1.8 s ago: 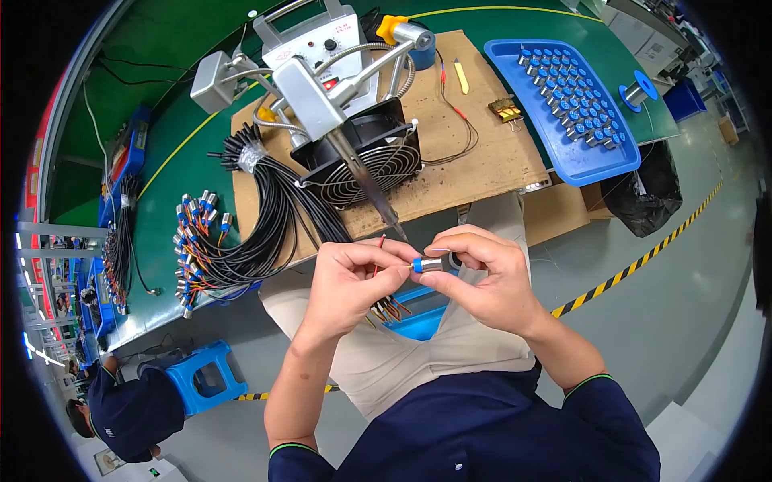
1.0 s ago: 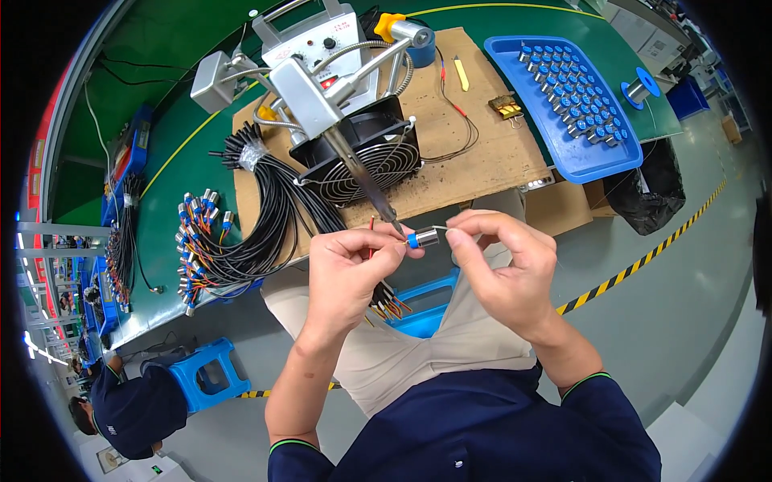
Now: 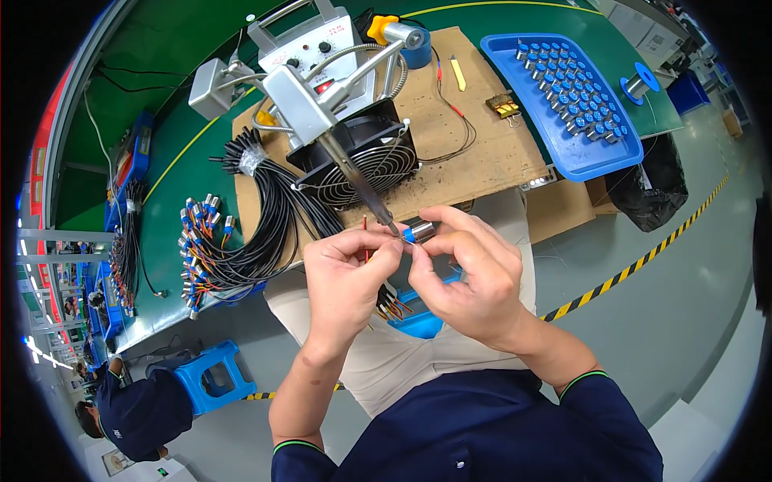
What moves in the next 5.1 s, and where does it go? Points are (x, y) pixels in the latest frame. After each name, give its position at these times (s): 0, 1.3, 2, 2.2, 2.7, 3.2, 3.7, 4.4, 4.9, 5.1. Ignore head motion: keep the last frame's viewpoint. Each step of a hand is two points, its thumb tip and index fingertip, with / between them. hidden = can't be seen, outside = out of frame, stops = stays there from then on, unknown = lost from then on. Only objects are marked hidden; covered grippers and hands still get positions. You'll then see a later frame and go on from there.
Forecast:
metal push-button switch with blue base: (419, 233) hidden (421, 246) (424, 257) (429, 265) stops
black cable with colored leads: (367, 251) hidden (371, 261) (378, 274) (387, 281) (381, 281) (388, 280) (395, 277) (382, 276) (378, 274)
thin solder wire: (413, 245) hidden (441, 221) (444, 228) (452, 234) stops

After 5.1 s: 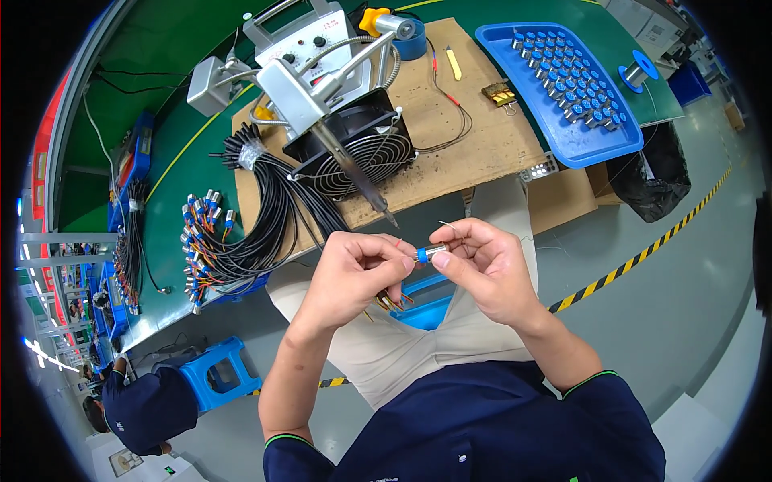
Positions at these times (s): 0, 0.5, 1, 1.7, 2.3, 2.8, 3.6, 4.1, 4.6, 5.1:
metal push-button switch with blue base: (429, 254) (429, 256) (425, 245) (413, 222) (414, 220) (413, 219) (413, 221) (414, 227) (411, 235) (412, 237)
black cable with colored leads: (376, 263) (372, 260) (368, 254) (360, 251) (361, 252) (359, 252) (359, 255) (362, 259) (366, 257) (368, 254)
thin solder wire: (448, 224) (444, 228) (459, 198) (410, 235) (411, 234) (409, 235) (409, 239) (412, 244) (420, 213) (416, 212)
left hand: (405, 265)/(409, 270) (402, 261)/(412, 264) (398, 251)/(410, 253) (387, 237)/(397, 233) (389, 237)/(396, 230) (388, 237)/(393, 229) (388, 237)/(395, 230) (391, 241)/(398, 234) stops
right hand: (434, 258)/(431, 241) (433, 263)/(430, 245) (468, 220)/(457, 212) (420, 249)/(428, 247) (420, 247)/(429, 241) (419, 244)/(430, 239) (419, 249)/(430, 245) (420, 255)/(430, 248) (419, 225)/(424, 226) (422, 225)/(426, 225)

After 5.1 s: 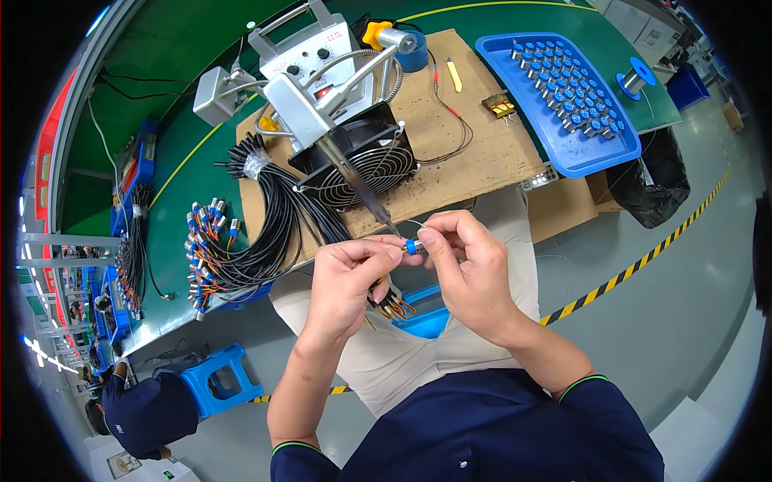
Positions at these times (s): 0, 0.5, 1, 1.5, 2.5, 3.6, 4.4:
black cable with colored leads: (370, 264) (392, 267) (391, 268) (377, 265) (370, 262) (361, 257) (359, 256)
thin solder wire: (417, 223) (424, 226) (422, 236) (422, 235) (424, 252) (417, 246) (415, 244)
right hand: (423, 235)/(427, 236) (429, 239)/(435, 238) (428, 246)/(434, 244) (426, 247)/(432, 243) (434, 260)/(440, 254) (424, 255)/(436, 254) (421, 253)/(434, 254)

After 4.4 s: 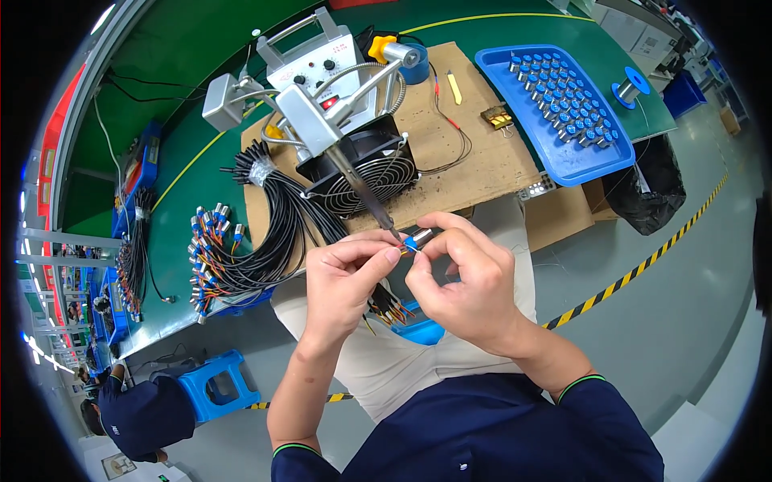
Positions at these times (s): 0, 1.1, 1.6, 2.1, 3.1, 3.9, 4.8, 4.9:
metal push-button switch with blue base: (419, 240) (417, 240) (419, 243) (422, 246) (432, 274) (434, 289) (408, 321) (406, 324)
black cable with colored leads: (362, 261) (361, 262) (361, 265) (364, 267) (385, 289) (385, 303) (360, 329) (360, 331)
thin solder wire: (416, 249) (412, 251) (413, 254) (416, 258) (445, 245) (443, 265) (433, 290) (434, 292)
left hand: (391, 255)/(396, 248) (389, 255)/(392, 248) (392, 256)/(396, 251) (395, 256)/(400, 253) (408, 292)/(407, 281) (398, 306)/(396, 302) (357, 336)/(354, 332) (355, 337)/(354, 333)
right hand: (421, 258)/(434, 260) (421, 261)/(434, 261) (421, 263)/(435, 263) (422, 267)/(436, 265) (437, 262)/(432, 267) (437, 276)/(437, 290) (421, 323)/(424, 305) (418, 331)/(423, 306)

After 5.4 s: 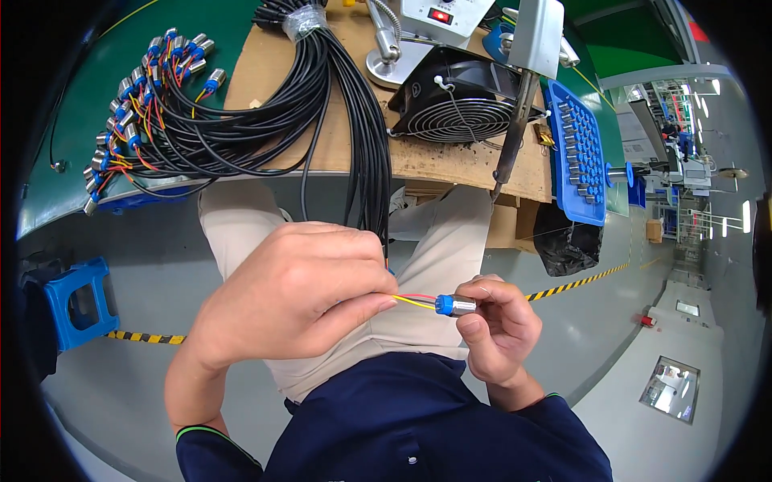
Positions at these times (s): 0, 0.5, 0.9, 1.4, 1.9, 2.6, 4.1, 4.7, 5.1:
metal push-button switch with blue base: (456, 306) (449, 306) outside hidden hidden hidden hidden hidden hidden
black cable with colored leads: (393, 296) (392, 301) (187, 46) hidden hidden hidden hidden hidden hidden
black cable with colored leads: hidden hidden (338, 246) (338, 246) (367, 282) (460, 280) (446, 282) (446, 278) (430, 253)
left hand: (377, 304)/(377, 296) (385, 311)/(389, 296) (218, 41)/(208, 69) (317, 252)/(319, 229) (359, 289)/(394, 264) (440, 283)/(459, 267) (436, 286)/(442, 277) (436, 293)/(441, 286) (429, 265)/(428, 262)
right hand: (450, 320)/(462, 288) (442, 319)/(455, 289) (436, 324)/(434, 285) (433, 323)/(437, 293) (457, 325)/(469, 320) (460, 295)/(479, 286) (451, 292)/(465, 284) (551, 230)/(556, 221) (592, 208)/(598, 201)

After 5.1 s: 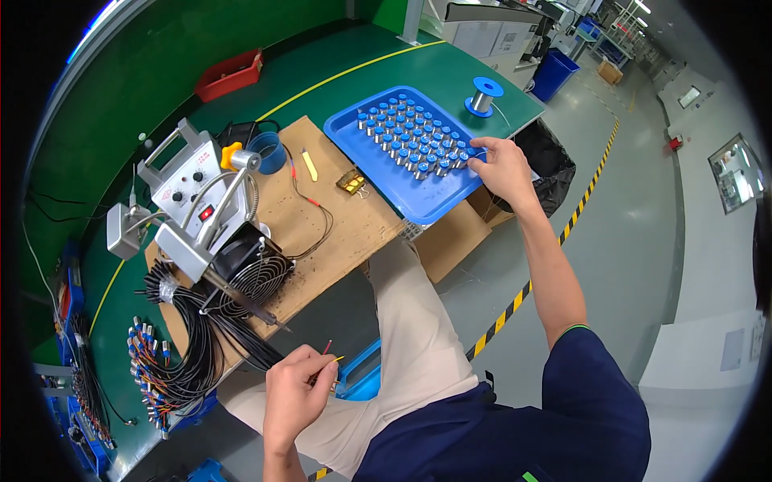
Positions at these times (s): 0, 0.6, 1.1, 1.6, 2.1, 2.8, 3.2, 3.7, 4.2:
thin solder wire: hidden hidden (331, 320) (328, 319) (325, 315) (319, 318) (307, 330) stops
black cable with colored leads: (323, 359) (298, 355) (287, 362) (283, 359) (280, 354) (275, 345) stops
metal push-button switch with blue base: (474, 154) (371, 311) (322, 341) (321, 340) (317, 338) (307, 320) stops
left hand: (327, 367)/(329, 364) (317, 360)/(316, 351) (305, 354)/(311, 352) (304, 353)/(311, 349) (299, 351)/(308, 346) (293, 337)/(302, 335) (294, 334)/(301, 332) (290, 334)/(296, 328) (289, 336)/(294, 329)
right hand: (472, 163)/(475, 147) (376, 317)/(370, 306) (326, 350)/(320, 331) (324, 350)/(320, 329) (323, 347)/(319, 326) (328, 321)/(330, 318) (318, 337)/(319, 331) (314, 337)/(315, 331) (311, 338)/(314, 331)

